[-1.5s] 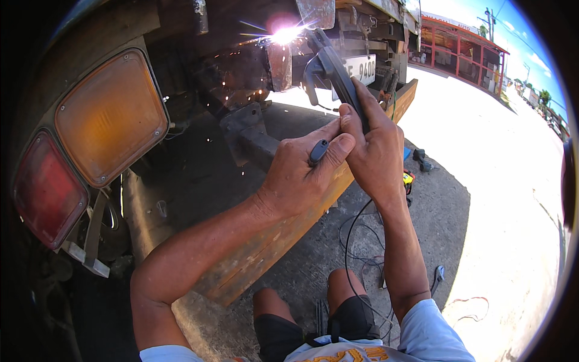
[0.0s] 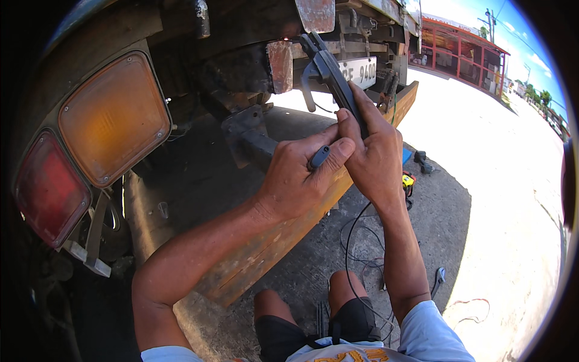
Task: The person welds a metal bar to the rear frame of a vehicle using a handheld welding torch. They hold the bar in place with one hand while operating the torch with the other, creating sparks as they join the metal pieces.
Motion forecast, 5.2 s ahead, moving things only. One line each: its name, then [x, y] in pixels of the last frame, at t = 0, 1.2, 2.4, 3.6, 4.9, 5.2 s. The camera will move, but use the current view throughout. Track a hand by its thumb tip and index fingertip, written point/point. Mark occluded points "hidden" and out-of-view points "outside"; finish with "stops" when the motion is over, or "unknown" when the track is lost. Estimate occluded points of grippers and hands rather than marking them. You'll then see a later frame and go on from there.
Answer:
black welding electrode holder: [335, 78] [311, 89] [329, 78] [327, 77] [339, 88] [333, 84]
small dark lighter: [318, 157] [306, 159] [318, 159] [318, 158] [326, 171] [324, 167]
left hand: [350, 144]/[341, 119] [343, 147]/[339, 148] [350, 145]/[347, 130] [348, 144]/[345, 129] [357, 158]/[352, 149] [355, 154]/[351, 148]
right hand: [343, 114]/[352, 87] [330, 121]/[336, 87] [338, 115]/[348, 88] [337, 113]/[348, 87] [348, 127]/[359, 102] [344, 123]/[354, 98]

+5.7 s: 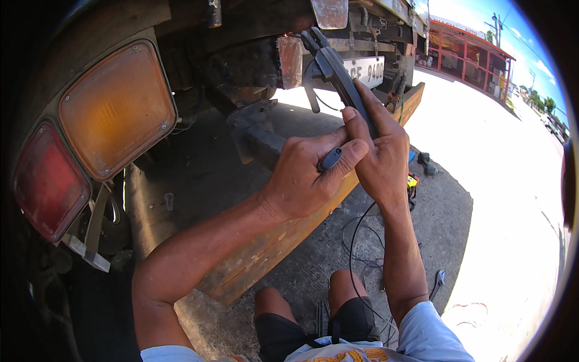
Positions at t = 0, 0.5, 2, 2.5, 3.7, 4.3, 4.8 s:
black welding electrode holder: [337, 74] [334, 73] [396, 165] [392, 184] [362, 160] [355, 143] [343, 143]
small dark lighter: [329, 159] [328, 157] [385, 279] [379, 279] hidden [359, 249] [355, 245]
left hand: [362, 146]/[354, 146] [361, 141]/[353, 139] [365, 269]/[363, 260] [353, 264]/[354, 255] [288, 305]/[293, 299] [281, 301]/[287, 294] [278, 300]/[284, 293]
right hand: [349, 112]/[358, 87] [345, 109]/[354, 84] [399, 196]/[405, 180] [383, 220]/[393, 203] [375, 192]/[381, 173] [375, 170]/[381, 145] [364, 167]/[365, 142]

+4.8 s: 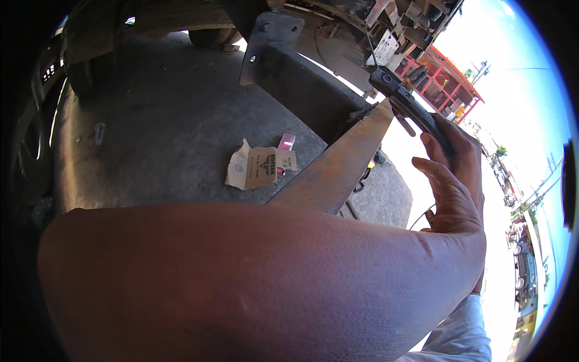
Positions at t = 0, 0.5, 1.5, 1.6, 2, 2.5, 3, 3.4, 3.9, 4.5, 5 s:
left hand: [307, 290]/[309, 279] [317, 293]/[320, 280] [328, 291]/[332, 278] [329, 292]/[334, 278] [330, 291]/[335, 277] [331, 288]/[337, 274] [335, 286]/[343, 270] [339, 283]/[346, 267] [342, 281]/[350, 266] [347, 277]/[357, 262] [351, 274]/[360, 259]
right hand: [427, 139]/[430, 115] [423, 151]/[429, 124] [419, 138]/[425, 119] [420, 135]/[424, 119] [424, 128]/[424, 120] [416, 149]/[426, 114] [417, 147]/[430, 116] [420, 138]/[430, 115] [422, 136]/[430, 114] [423, 126]/[430, 112] [415, 140]/[429, 109]

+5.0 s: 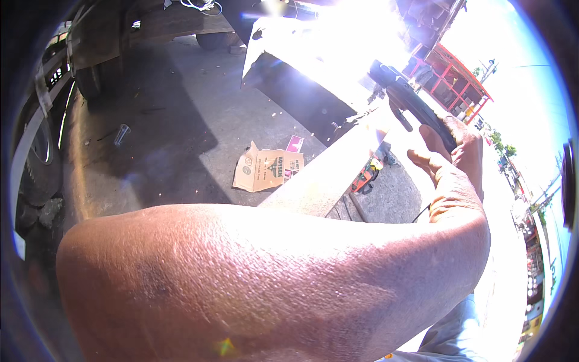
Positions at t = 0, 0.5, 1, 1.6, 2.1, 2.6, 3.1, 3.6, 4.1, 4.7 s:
black welding electrode holder: [411, 100] [406, 103] [407, 101] [408, 100] [413, 114] [436, 111] [392, 78] [357, 65] [362, 67] [365, 67]
small dark lighter: hidden hidden hidden hidden hidden [403, 251] [388, 219] [383, 215] [383, 224] [228, 289]
left hand: [347, 280]/[358, 265] [351, 278]/[362, 261] [355, 274]/[367, 258] [358, 271]/[370, 254] [364, 264]/[374, 246] [378, 228]/[386, 204] [389, 200]/[394, 170] [392, 198]/[391, 169] [389, 198]/[389, 163] [272, 232]/[227, 178]
right hand: [417, 145]/[432, 112] [424, 133]/[428, 117] [424, 132]/[430, 115] [423, 130]/[429, 112] [430, 141]/[433, 124] [434, 142]/[439, 123] [400, 101]/[398, 89] [365, 81]/[361, 76] [369, 82]/[366, 77] [374, 82]/[373, 72]

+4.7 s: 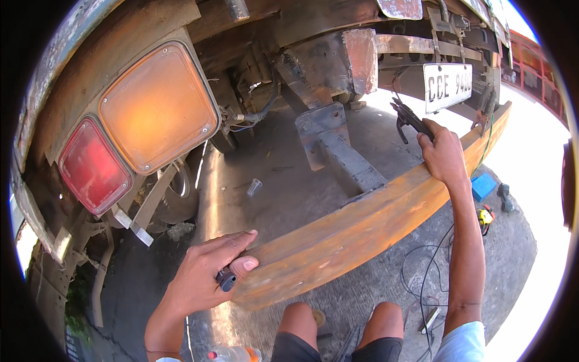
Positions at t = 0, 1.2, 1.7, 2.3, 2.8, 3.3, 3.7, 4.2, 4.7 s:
small dark lighter: [226, 280] hidden hidden hidden hidden hidden [169, 265] [191, 234] [210, 240]
left hand: [257, 266]/[250, 236] outside outside unknown
right hand: [423, 135]/[426, 122] [414, 141]/[415, 134] [414, 140]/[417, 139] [418, 140]/[421, 132] [420, 138]/[420, 129] [419, 136]/[420, 129] [424, 128]/[428, 123] unknown

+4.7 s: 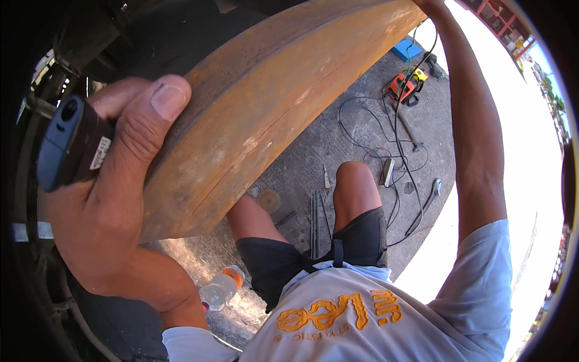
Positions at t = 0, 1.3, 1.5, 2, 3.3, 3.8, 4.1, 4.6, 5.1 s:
small dark lighter: [72, 145] [88, 211] [86, 225] [77, 227] [80, 207] [95, 197] [101, 189] [114, 188] [131, 163]
left hand: [193, 107]/[170, 82] [154, 146]/[148, 160] [144, 176]/[137, 181] [137, 187]/[133, 185] [139, 165]/[131, 163] [148, 143]/[144, 142] [151, 127]/[154, 124] [162, 117]/[163, 118] [196, 100]/[191, 90]

